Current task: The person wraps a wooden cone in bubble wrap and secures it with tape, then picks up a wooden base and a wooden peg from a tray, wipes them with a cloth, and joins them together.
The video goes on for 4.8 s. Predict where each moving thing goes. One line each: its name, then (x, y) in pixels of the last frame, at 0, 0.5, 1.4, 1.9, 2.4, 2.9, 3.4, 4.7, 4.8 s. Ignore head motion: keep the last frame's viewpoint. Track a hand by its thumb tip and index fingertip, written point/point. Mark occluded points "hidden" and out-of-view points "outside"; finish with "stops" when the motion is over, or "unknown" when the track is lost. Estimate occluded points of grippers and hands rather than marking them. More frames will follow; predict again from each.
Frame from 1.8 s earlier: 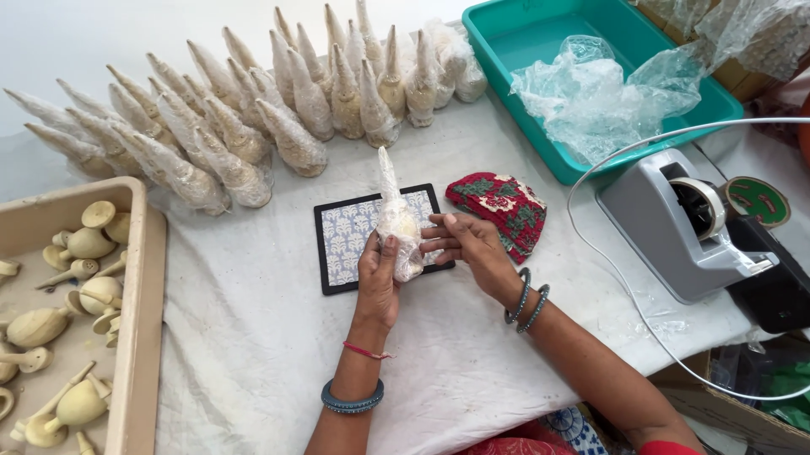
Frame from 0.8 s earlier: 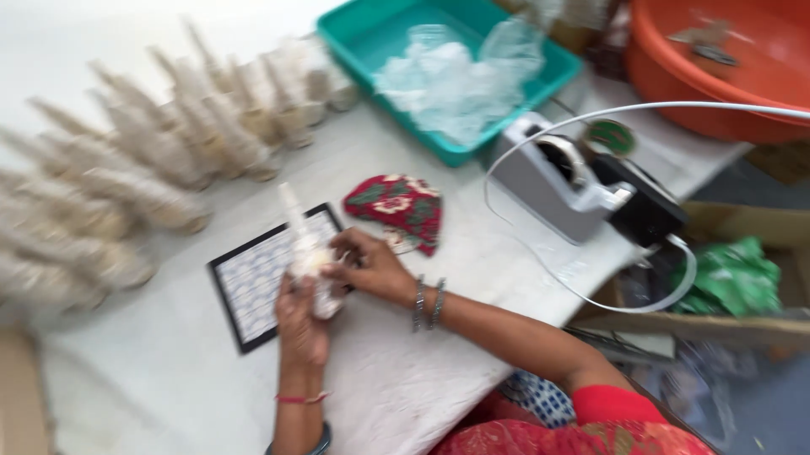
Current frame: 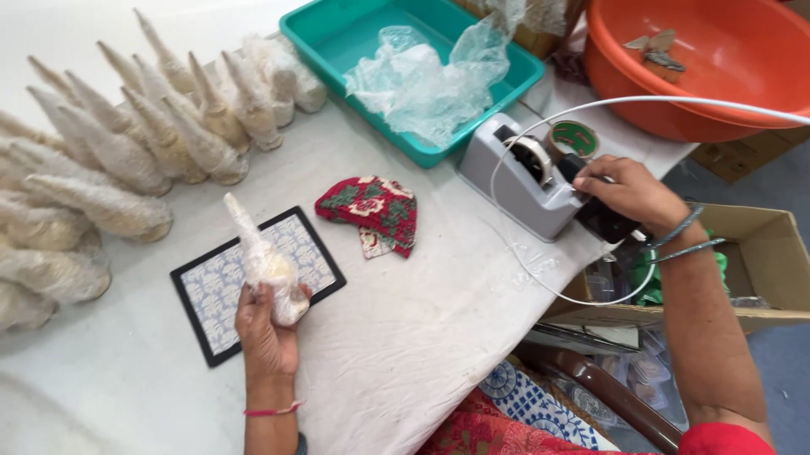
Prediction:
bubble-wrapped wooden cone: (268, 268) (268, 264) (268, 260) (270, 263) (270, 259) (276, 256) (282, 256) (273, 256) (270, 257)
strip of clear tape: hidden (575, 167) (583, 185) (467, 220) (290, 272) (289, 271) (292, 268) hidden hidden
left hand: (263, 284)/(264, 267) (265, 280)/(266, 260) (268, 279)/(265, 265) (273, 276)/(264, 257) (285, 275)/(260, 258) (280, 273)/(272, 250) (277, 273)/(273, 251) (259, 273)/(263, 250) (265, 270)/(264, 253)
right hand: (580, 184)/(578, 184) (593, 174)/(589, 175) (605, 202)/(617, 218) (496, 268)/(505, 271) (287, 273)/(310, 269) (288, 271)/(305, 267) (293, 268)/(313, 266) (306, 273)/(296, 227) (292, 299)/(283, 236)

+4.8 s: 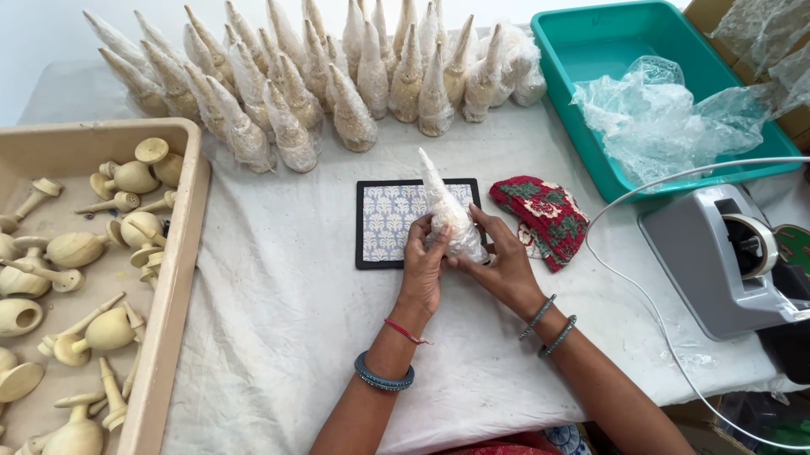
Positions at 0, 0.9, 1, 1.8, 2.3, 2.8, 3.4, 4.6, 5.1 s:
bubble-wrapped wooden cone: (449, 217) (457, 211) (460, 210) (461, 228) (451, 219) (382, 108) (365, 103) stops
left hand: (441, 226)/(439, 212) (452, 240)/(440, 209) (458, 245)/(442, 209) (445, 236)/(451, 213) (418, 236)/(417, 210) (365, 230)/(371, 223) (371, 239)/(374, 232) stops
right hand: (451, 261)/(471, 206) (467, 248)/(477, 208) (465, 247)/(471, 214) (455, 255)/(459, 223) (443, 245)/(456, 204) (374, 131)/(388, 109) (363, 127)/(375, 95) (375, 129)/(385, 96) (371, 125)/(382, 100)

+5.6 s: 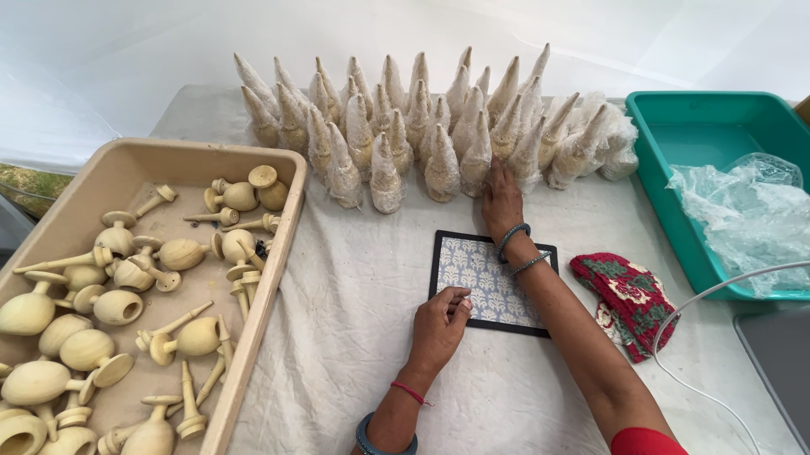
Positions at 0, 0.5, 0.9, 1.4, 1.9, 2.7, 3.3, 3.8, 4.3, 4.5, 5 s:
red floral cloth: (626, 300) (626, 300) (626, 300) (626, 300) (626, 300) (593, 268) (596, 282) (622, 287) (619, 335) (656, 339) (642, 305)
goblet-shaped wooden base: (195, 337) (195, 337) (195, 337) (195, 337) (195, 337) hidden hidden (440, 290) (566, 328) (626, 347) (588, 258)
left hand: (469, 300)/(471, 292) (469, 300)/(470, 292) (470, 300)/(471, 292) (469, 299)/(469, 292) (467, 298)/(467, 290) (204, 305)/(214, 272) (175, 336)/(189, 303) (459, 306)/(438, 273) (607, 344)/(583, 281) (627, 356)/(596, 282) (595, 259)/(596, 254)
right hand: (489, 188)/(496, 153) (468, 186)/(501, 154) (480, 177)/(497, 154) (488, 180)/(506, 153) (507, 265)/(508, 256) (596, 268)/(601, 258) (594, 287)/(601, 267) (618, 281)/(621, 261) (614, 315)/(610, 307) (642, 289)/(624, 293) (625, 306)/(645, 279)

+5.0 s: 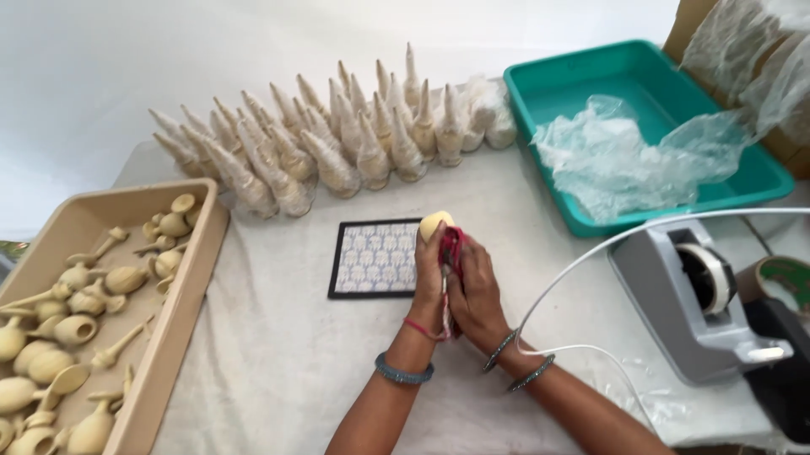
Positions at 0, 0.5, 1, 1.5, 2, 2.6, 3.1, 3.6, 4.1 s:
red floral cloth: (452, 259) (470, 249) (447, 294) (453, 252) (419, 282) (389, 310) (409, 295) (419, 272) (395, 275)
goblet-shaped wooden base: (435, 229) (451, 224) (419, 244) (397, 257) (400, 275) (380, 256) (390, 233) (371, 233) (385, 238)
left hand: (442, 229)/(449, 223) (474, 223)/(456, 211) (437, 260)/(430, 223) (414, 282)/(399, 232) (405, 293)/(400, 251) (381, 266)/(384, 237) (384, 242)/(389, 212) (363, 238)/(375, 220) (373, 246)/(385, 221)
right hand: (452, 264)/(461, 236) (468, 262)/(474, 213) (455, 268)/(446, 249) (456, 227)/(471, 201) (415, 241)/(422, 238) (402, 294)/(401, 266) (415, 260)/(407, 245) (422, 238)/(438, 218) (414, 253)/(411, 242)

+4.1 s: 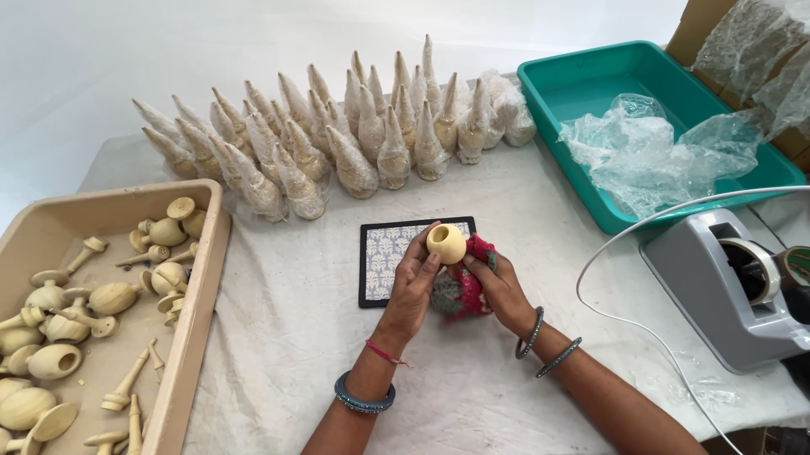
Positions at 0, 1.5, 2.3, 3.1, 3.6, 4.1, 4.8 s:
red floral cloth: (464, 283) (475, 275) (499, 247) (477, 307) (493, 257) (481, 303) (468, 284)
goblet-shaped wooden base: (447, 244) (448, 264) (440, 251) (448, 259) (432, 246) (459, 265) (443, 255)
left hand: (437, 253)/(440, 226) (458, 287)/(445, 243) (448, 261)/(434, 236) (445, 268)/(442, 235) (435, 256)/(424, 225) (459, 279)/(452, 236) (457, 263)/(440, 243)
right hand: (470, 259)/(463, 248) (469, 271)/(471, 253) (485, 256)/(494, 227) (460, 283)/(458, 269) (494, 242)/(506, 208) (479, 257)/(466, 238) (448, 296)/(463, 263)

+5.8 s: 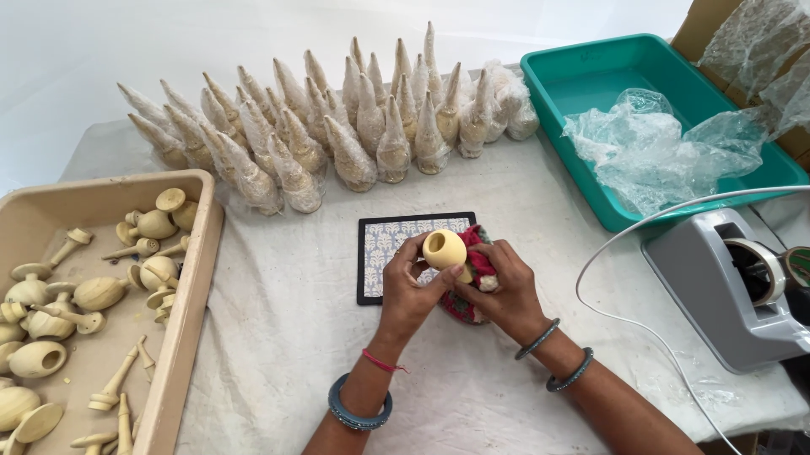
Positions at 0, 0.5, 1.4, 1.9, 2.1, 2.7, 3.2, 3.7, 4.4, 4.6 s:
red floral cloth: (475, 272) (479, 280) (494, 262) (490, 266) (537, 273) (567, 272) stops
goblet-shaped wooden base: (444, 252) (450, 264) (441, 254) (452, 261) (445, 256) (534, 233) (506, 236) (442, 254) (411, 253) (409, 258)
left hand: (460, 269)/(442, 234) (473, 279)/(453, 229) (461, 269)/(425, 223) (469, 279)/(437, 222) (463, 271)/(430, 222) (472, 276)/(444, 241) (485, 290)/(457, 245) (459, 270)/(436, 237) (418, 269)/(395, 233) (387, 268)/(363, 227)
right hand: (453, 283)/(470, 250) (463, 277)/(476, 243) (486, 254)/(492, 241) (496, 245)/(500, 235) (523, 241)/(539, 215) (536, 227)/(540, 196) (520, 224)/(519, 208) (484, 249)/(482, 244) (498, 254)/(497, 249) (501, 252)/(507, 249)

